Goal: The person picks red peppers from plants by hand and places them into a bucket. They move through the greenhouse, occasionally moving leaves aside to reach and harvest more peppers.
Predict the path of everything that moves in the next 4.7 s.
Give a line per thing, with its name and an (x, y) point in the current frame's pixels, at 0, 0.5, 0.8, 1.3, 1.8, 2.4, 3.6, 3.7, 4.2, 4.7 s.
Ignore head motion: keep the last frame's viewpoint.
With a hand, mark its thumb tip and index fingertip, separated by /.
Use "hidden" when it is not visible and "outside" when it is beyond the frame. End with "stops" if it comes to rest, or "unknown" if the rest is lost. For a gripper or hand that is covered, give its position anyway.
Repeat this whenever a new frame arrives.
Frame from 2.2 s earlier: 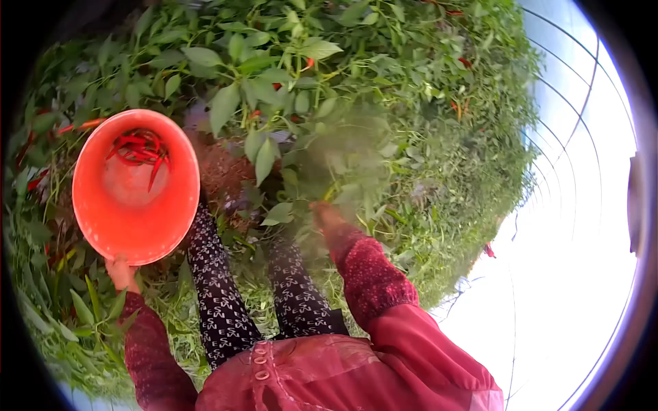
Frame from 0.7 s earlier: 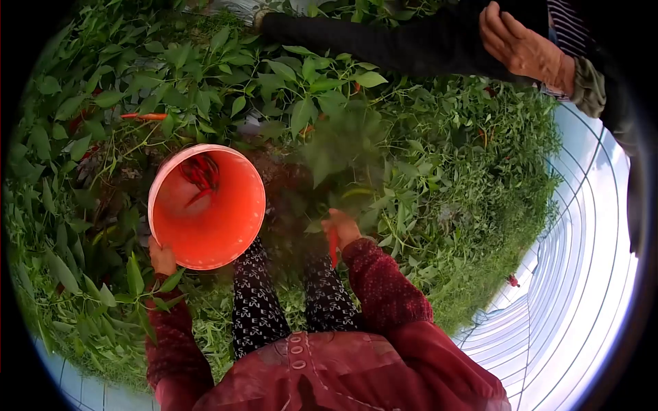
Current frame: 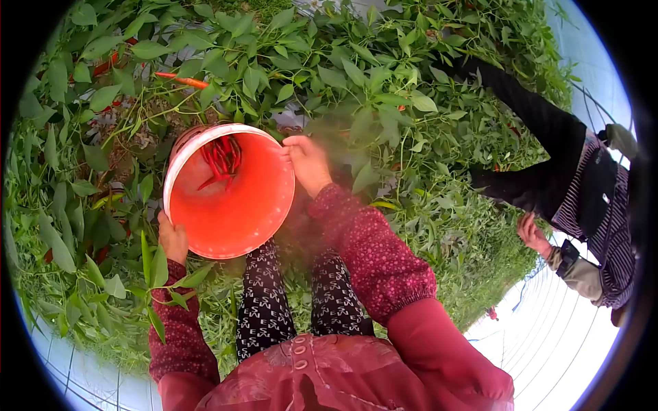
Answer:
orange plastic bucket: (229, 190) (227, 187) (229, 186) (230, 189) (220, 194) (242, 213) (350, 265) (356, 271) (376, 287) (376, 270)
red chili pepper: hidden hidden hidden (344, 86) (351, 129) hidden hidden hidden hidden hidden
left hand: (176, 222)/(167, 208) (176, 224)/(167, 207) (177, 224)/(166, 208) (180, 224)/(167, 209) (187, 216)/(176, 210) (191, 244)/(188, 219) (255, 337)/(229, 301) (264, 342)/(236, 301) (133, 323)/(100, 288) (133, 323)/(123, 307)
right hand: (292, 147)/(284, 144) (327, 104)/(324, 95) (340, 114)/(338, 107) (357, 106)/(361, 112) (369, 170)/(363, 165) (295, 255)/(293, 257) (395, 308)/(387, 276) (397, 314)/(388, 282) (417, 330)/(412, 310) (414, 334)/(404, 312)

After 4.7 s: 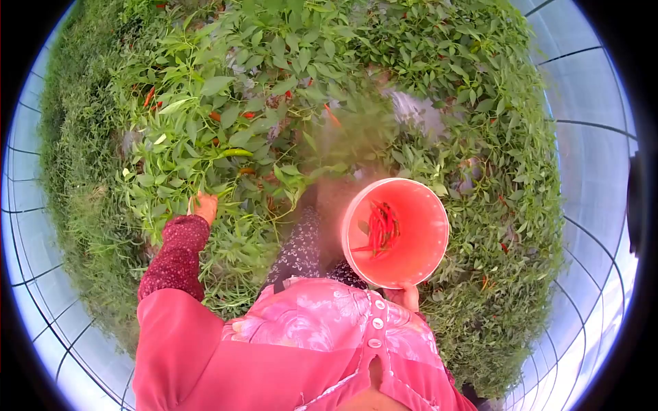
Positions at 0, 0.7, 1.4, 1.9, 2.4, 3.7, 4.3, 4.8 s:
orange plastic bucket: (395, 232) (412, 125) (401, 150) (401, 146) stops
handful of red peppers: hidden hidden hidden hidden hidden (269, 72) (350, 74) (318, 77)
left hand: (205, 207)/(209, 194) (225, 207)/(238, 191) (290, 99)/(287, 99) (285, 93)/(278, 96) (280, 81)/(273, 78) (277, 54)/(271, 58) (340, 79)/(339, 77) (301, 75)/(302, 69)
right hand: (401, 282)/(398, 271) (417, 192)/(414, 181) (414, 189)/(410, 184) (417, 181)/(412, 178) stops

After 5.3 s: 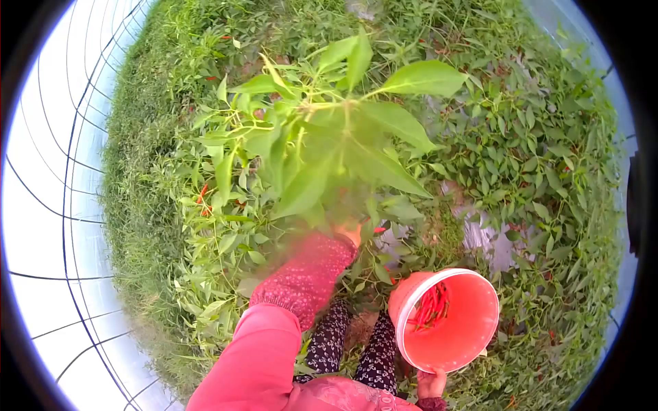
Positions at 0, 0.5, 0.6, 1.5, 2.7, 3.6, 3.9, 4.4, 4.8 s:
orange plastic bucket: (445, 320) (448, 323) (449, 328) (424, 331) (325, 310) (210, 169) (269, 157) (345, 146) (352, 145)
handful of red peppers: (378, 230) (377, 252) (376, 248) hidden hidden hidden hidden hidden hidden
long orange-red pepper: hidden hidden hidden hidden hidden hidden (269, 325) (232, 309) (214, 310)
left hand: (353, 229)/(354, 219) (363, 267)/(362, 254) (365, 268)/(367, 252) (265, 280)/(259, 265) (242, 335)/(241, 336) (252, 318)/(254, 314) (268, 329)/(266, 331) (241, 322)/(245, 321) (227, 311)/(229, 315)
right hand: (435, 367)/(435, 358) (446, 366)/(445, 353) (447, 372)/(449, 356) (452, 394)/(457, 369) (392, 390)/(395, 356) (239, 232)/(252, 201) (304, 208)/(315, 184) (393, 202)/(388, 193) (397, 205)/(392, 194)

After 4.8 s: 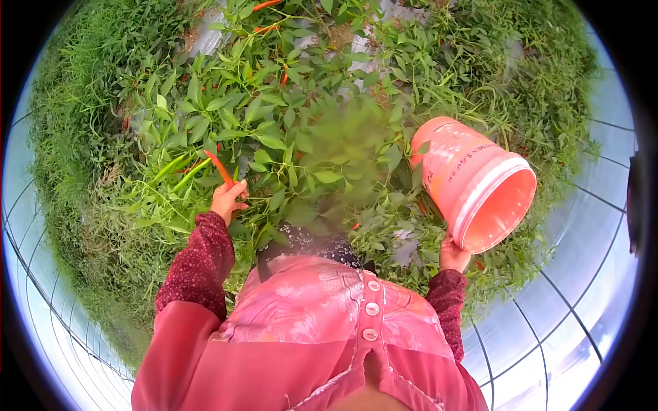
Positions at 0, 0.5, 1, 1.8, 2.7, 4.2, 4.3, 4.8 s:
orange plastic bucket: (474, 185) (481, 185) (481, 187) (482, 186) (504, 149) (528, 25) (523, 16) outside
long orange-red pepper: (220, 170) (284, 173) (391, 239) (314, 157) (283, 83) outside outside outside
left hand: (244, 182)/(243, 188) (300, 184)/(295, 189) (382, 240)/(379, 232) (322, 181)/(312, 184) (277, 106)/(274, 107) outside outside outside
right hand: (465, 240)/(463, 228) (469, 238)/(468, 228) (468, 238)/(467, 231) (471, 235)/(467, 227) (499, 201)/(493, 193) (542, 60)/(538, 58) (538, 50)/(534, 47) (498, 2)/(494, 1)

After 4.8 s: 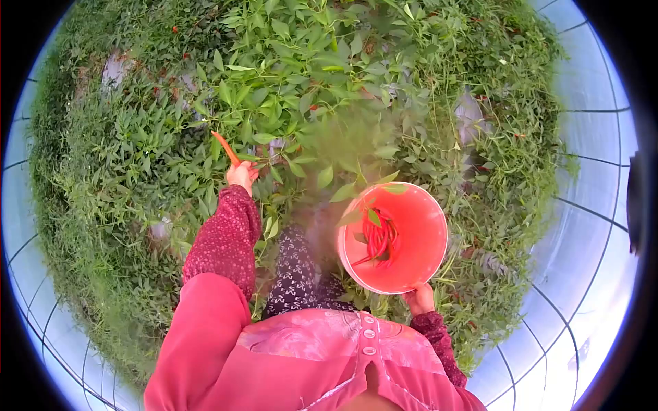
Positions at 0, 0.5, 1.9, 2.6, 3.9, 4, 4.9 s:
orange plastic bucket: (392, 237) (376, 227) (481, 170) (454, 152) (109, 102) (109, 121) (123, 107)
long orange-red pepper: (226, 148) hidden (182, 82) hidden hidden hidden hidden
left hand: (246, 161)/(246, 159) (274, 125)/(278, 124) (212, 105)/(226, 103) (455, 198)/(466, 187) (113, 148)/(121, 141) (114, 161)/(124, 156) (116, 144)/(126, 138)
right hand: (412, 284)/(410, 276) (395, 269)/(393, 260) (481, 246)/(482, 230) (482, 232)/(480, 212) (215, 91)/(216, 80) (240, 97)/(241, 87) (292, 88)/(297, 87)

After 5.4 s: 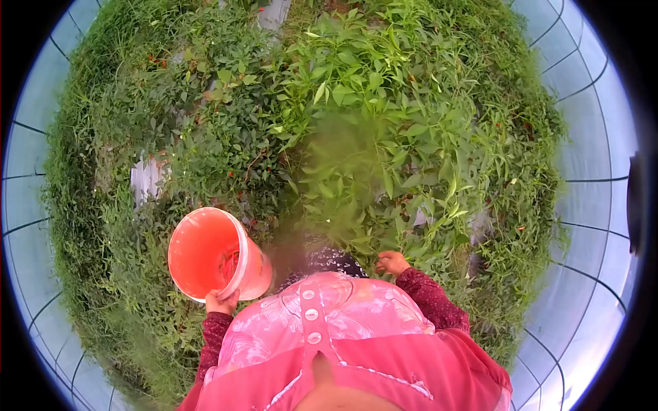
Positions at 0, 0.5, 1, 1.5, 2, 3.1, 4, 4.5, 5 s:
orange plastic bucket: (216, 256) (189, 207) (150, 154) (169, 73) (185, 67) (191, 73) outside outside outside
left hand: (218, 289)/(225, 282) (198, 244)/(202, 234) (151, 200)/(157, 189) (157, 105)/(161, 106) (171, 92)/(179, 93) (179, 92)/(185, 95) outside/(206, 4) outside outside
right hand: (380, 257)/(378, 255) (340, 170)/(338, 168) (317, 148)/(317, 149) (341, 107)/(341, 107) (350, 79)/(365, 81) (343, 65)/(345, 68) (329, 5)/(328, 13) outside outside

